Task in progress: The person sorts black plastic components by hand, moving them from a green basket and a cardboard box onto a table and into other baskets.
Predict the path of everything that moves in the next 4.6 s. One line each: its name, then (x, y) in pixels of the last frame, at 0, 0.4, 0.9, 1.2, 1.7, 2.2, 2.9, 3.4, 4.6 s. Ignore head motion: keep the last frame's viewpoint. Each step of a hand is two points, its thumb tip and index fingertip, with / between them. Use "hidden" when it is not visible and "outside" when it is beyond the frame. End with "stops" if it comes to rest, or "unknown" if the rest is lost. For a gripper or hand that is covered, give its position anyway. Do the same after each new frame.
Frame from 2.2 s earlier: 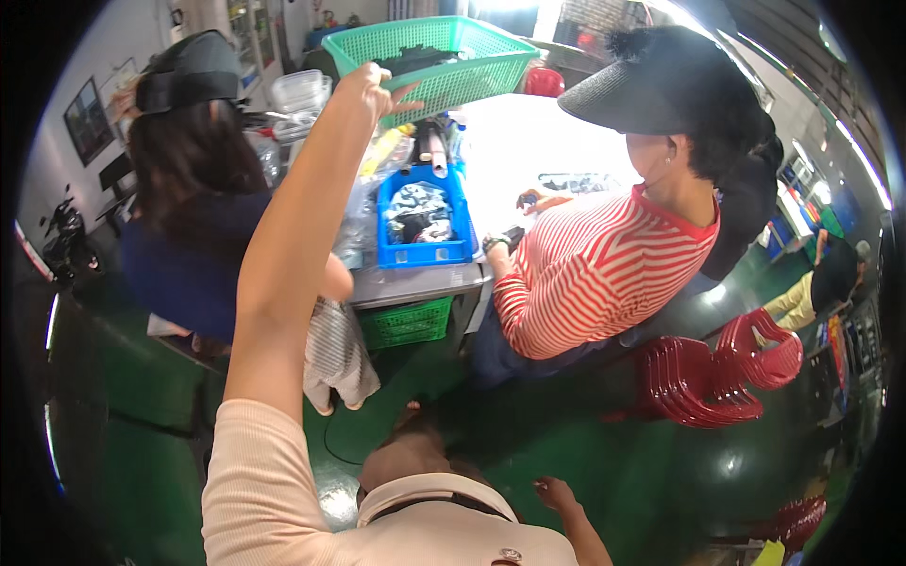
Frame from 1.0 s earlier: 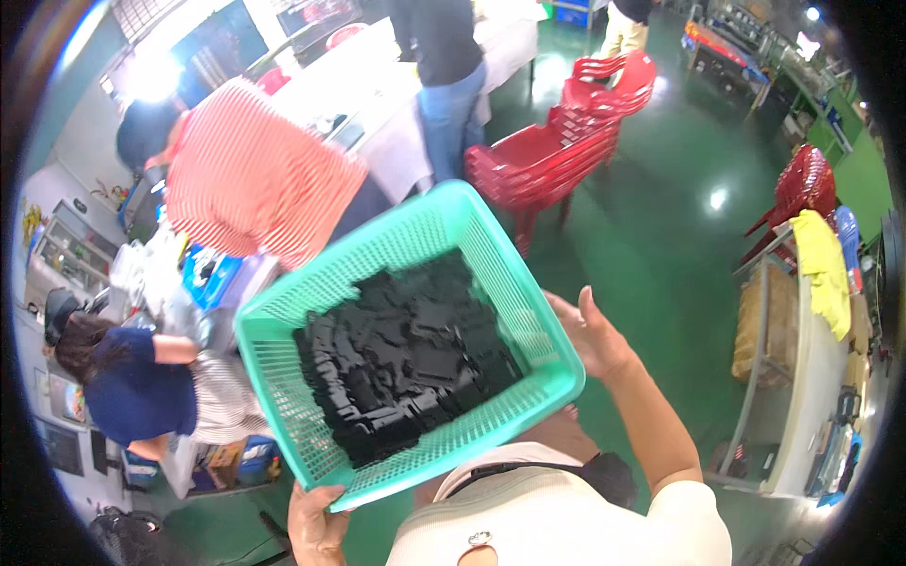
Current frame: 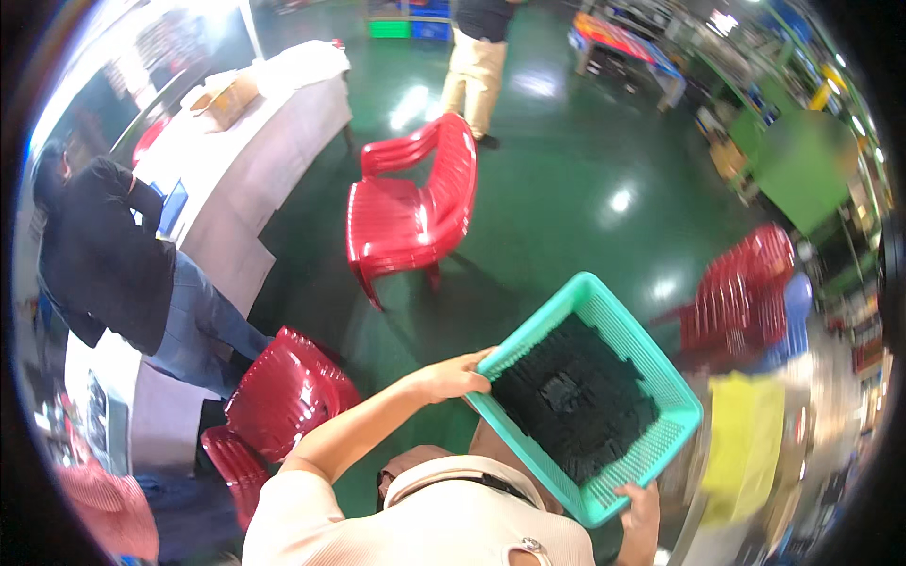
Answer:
green plastic basket: (583, 399) (566, 181) (498, 79) (432, 65) (314, 93) (258, 144) (258, 136) (258, 136) (237, 127)
large open cardboard box: (214, 106) (214, 106) (214, 106) (214, 106) (214, 106) (214, 106) (211, 119) (191, 120) (193, 111)
smaller cardboard box: (241, 89) (241, 89) (241, 89) (241, 89) (241, 89) (241, 89) (235, 87) (216, 95) (216, 95)
pile of black plastic parts: (573, 399) (560, 190) (496, 89) (431, 76) (316, 102) (261, 150) (272, 151) (272, 151) (246, 136)
left hand: (488, 392)/(513, 352) (499, 200)/(496, 179) (466, 102)/(455, 95) (421, 91)/(402, 93) (317, 120)/(299, 130) (257, 172)/(247, 182) (226, 165)/(222, 171) (193, 151)/(188, 154) (218, 153)/(211, 161)
right hand: (620, 490)/(625, 466) (637, 227)/(629, 216) (557, 90)/(551, 90) (483, 58)/(476, 61) (349, 72)/(339, 77) (286, 116)/(279, 124) (266, 97)/(259, 98) (234, 99)/(231, 98) (265, 97)/(256, 98)

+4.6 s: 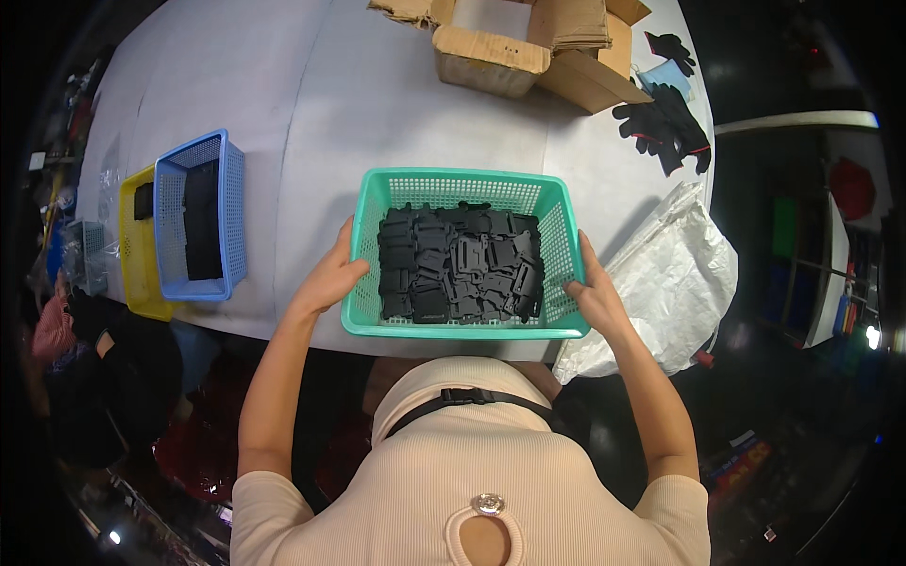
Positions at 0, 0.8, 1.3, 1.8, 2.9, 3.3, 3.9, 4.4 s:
green plastic basket: (464, 255) (464, 219) (466, 214) (462, 284) (467, 273) (469, 273) (483, 214) (480, 203)
pile of black plastic parts: (460, 263) (458, 213) (462, 212) (461, 289) (464, 260) (465, 225) (465, 209) (482, 172)
left hand: (365, 267)/(366, 212) (373, 228)/(353, 185) (351, 144)/(386, 136) (365, 204)/(393, 208) (373, 180)/(397, 186) (369, 183)/(396, 191) (372, 175)/(392, 175) (382, 181)/(391, 165)
right hand: (571, 283)/(585, 229) (558, 238)/(572, 197) (560, 209)/(585, 171) (563, 276)/(577, 227) (559, 218)/(544, 210) (559, 228)/(543, 212) (568, 215)/(555, 209) (569, 194)/(553, 200)

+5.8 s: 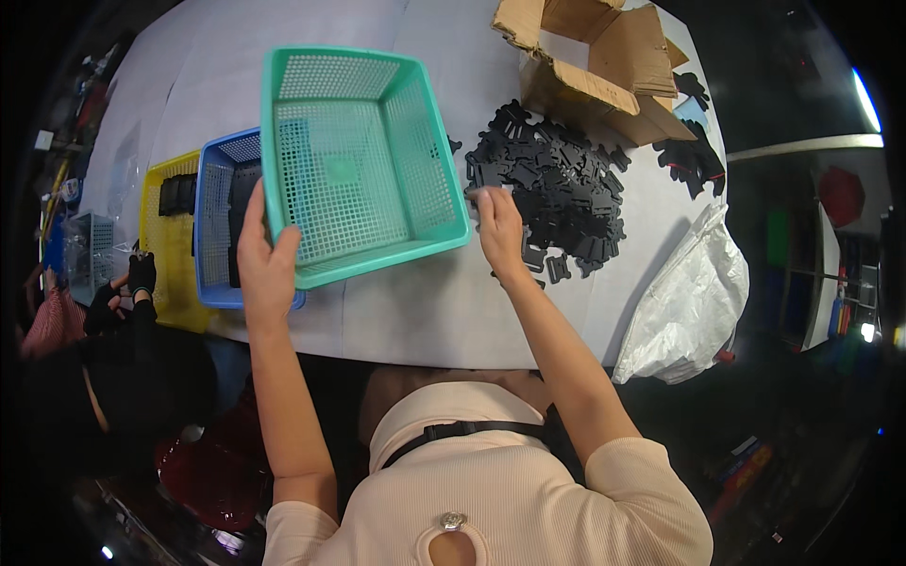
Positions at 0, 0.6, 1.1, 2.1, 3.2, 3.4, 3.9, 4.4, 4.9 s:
green plastic basket: (361, 163) (401, 211) (399, 220) stops
stack of black plastic buckles: hidden hidden hidden (505, 253) (512, 282) (507, 288) (522, 288) (422, 254) (425, 249)
left hand: (291, 227)/(271, 178) (325, 272)/(311, 234) (494, 268)/(503, 248) (501, 256)/(487, 244) (486, 263)/(501, 258) (482, 273)/(495, 266) (518, 270)/(513, 256) (405, 225)/(397, 204) (495, 224)/(513, 216)
right hand: (474, 200)/(471, 190) (492, 208)/(482, 190) (505, 263)/(512, 247) (537, 260)/(538, 249) (518, 260)/(524, 251) (498, 232)/(505, 215) (542, 234)/(542, 223) (532, 195)/(515, 172) (525, 205)/(521, 184)

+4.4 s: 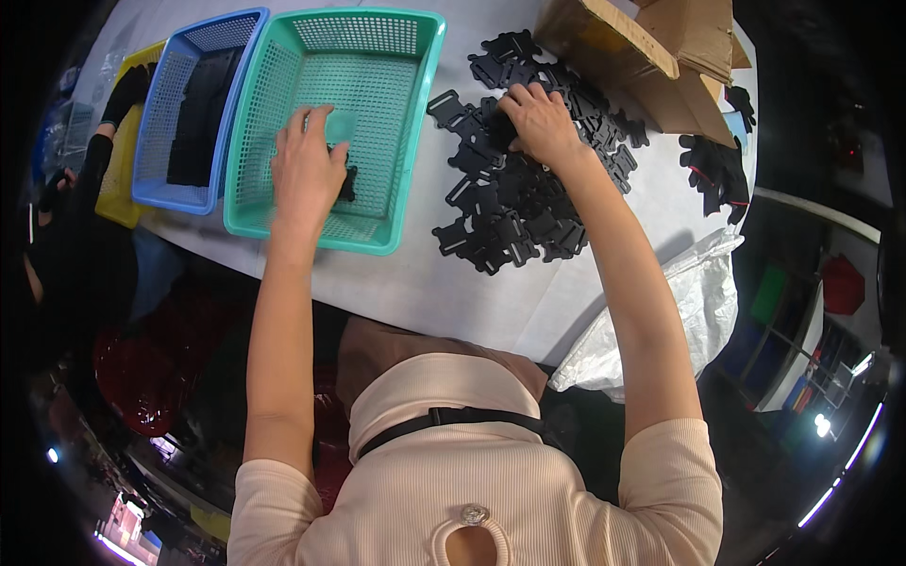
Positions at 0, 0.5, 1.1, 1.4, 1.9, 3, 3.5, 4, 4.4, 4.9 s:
stack of black plastic buckles: hidden (479, 190) (464, 216) (465, 219) (331, 148) hidden hidden hidden hidden hidden
stack of black plastic buckles: hidden hidden hidden hidden hidden (480, 246) (485, 253) (443, 282) (403, 283) (408, 281)
left hand: (339, 135)/(334, 108) (456, 159)/(483, 157) (437, 186)/(472, 181) (438, 188)/(477, 187) (351, 162)/(351, 138) (445, 235)/(444, 218) (487, 260)/(491, 233) (427, 255)/(453, 258) (407, 284)/(410, 265) (403, 278)/(412, 260)
right hand: (517, 140)/(503, 107) (500, 146)/(504, 121) (456, 129)/(452, 96) (481, 180)/(490, 158) (513, 136)/(516, 123) (492, 261)/(510, 228) (485, 273)/(496, 249) (474, 259)/(492, 238) (479, 267)/(494, 240) (471, 244)/(465, 217)

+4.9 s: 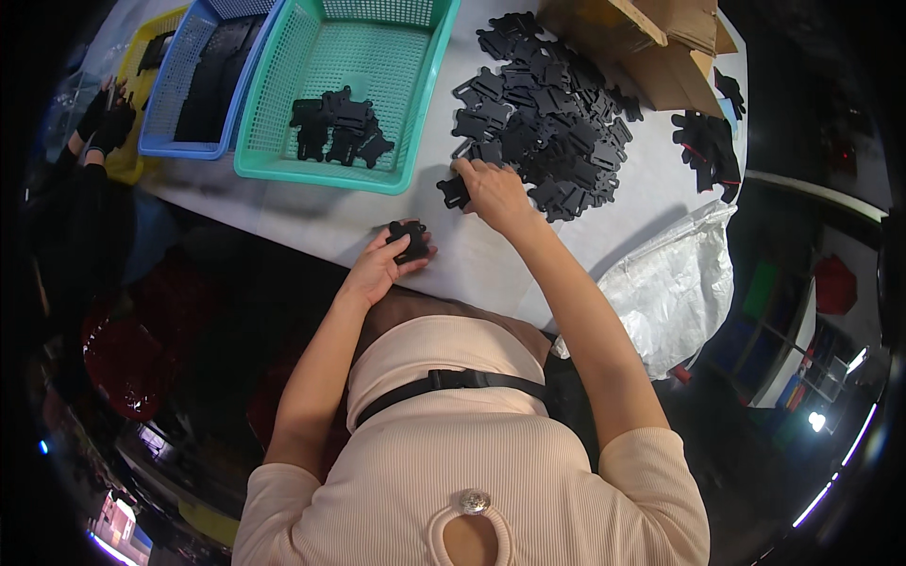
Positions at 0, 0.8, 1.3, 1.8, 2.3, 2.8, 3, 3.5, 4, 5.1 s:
stack of black plastic buckles: (409, 242) (410, 189) (328, 118) hidden hidden hidden hidden hidden hidden hidden
stack of black plastic buckles: hidden hidden (491, 201) (524, 229) (488, 238) (465, 232) (458, 231) (457, 218) (448, 223) (371, 125)
left hand: (405, 237)/(414, 222) (418, 196)/(419, 154) (324, 122)/(324, 95) (464, 203)/(477, 184) (493, 237)/(498, 213) (462, 227)/(476, 210) (454, 225)/(467, 208) (445, 202)/(465, 189) (440, 206)/(455, 193) (374, 118)/(375, 88)
right hand: (472, 209)/(468, 181) (499, 205)/(510, 176) (481, 218)/(503, 194) (513, 245)/(540, 228) (484, 255)/(505, 220) (519, 184)/(538, 158) (508, 165)/(533, 137) (503, 159)/(525, 130) (502, 170)/(526, 143) (508, 126)/(525, 91)

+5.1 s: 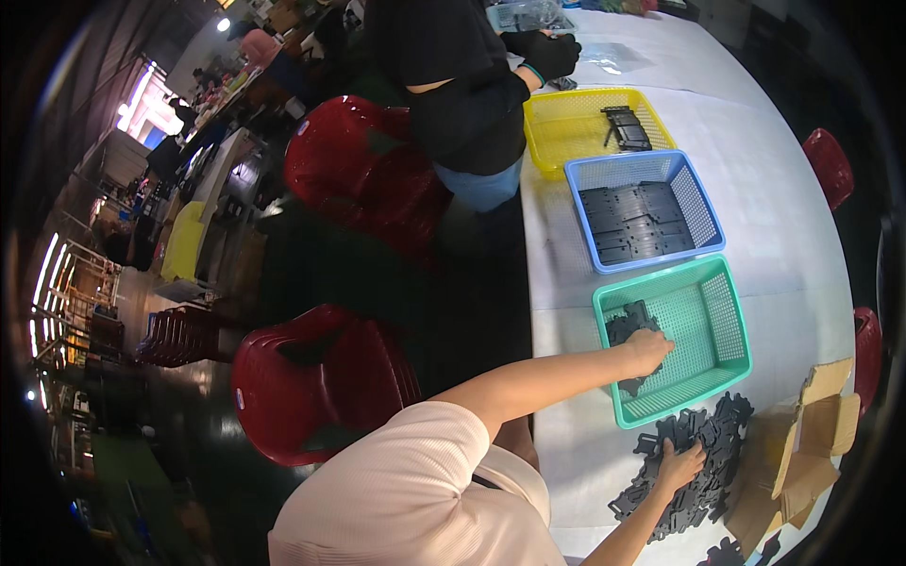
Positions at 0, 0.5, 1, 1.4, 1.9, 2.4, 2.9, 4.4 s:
stack of black plastic buckles: hidden hidden hidden (603, 445) (595, 443) (577, 442) (572, 438) (660, 350)
left hand: (647, 362)/(666, 349) (662, 489)/(670, 485) (608, 452)/(618, 443) (610, 442)/(611, 446) (600, 440)/(607, 437) (582, 446)/(592, 445) (577, 442)/(588, 440) (620, 465)/(631, 466)
right hand: (668, 446)/(697, 441) (667, 442)/(690, 438) (656, 446)/(662, 453) (629, 456)/(651, 448) (601, 457)/(613, 455) (626, 467)/(660, 453) (647, 452)/(655, 456) (622, 485)/(659, 492)

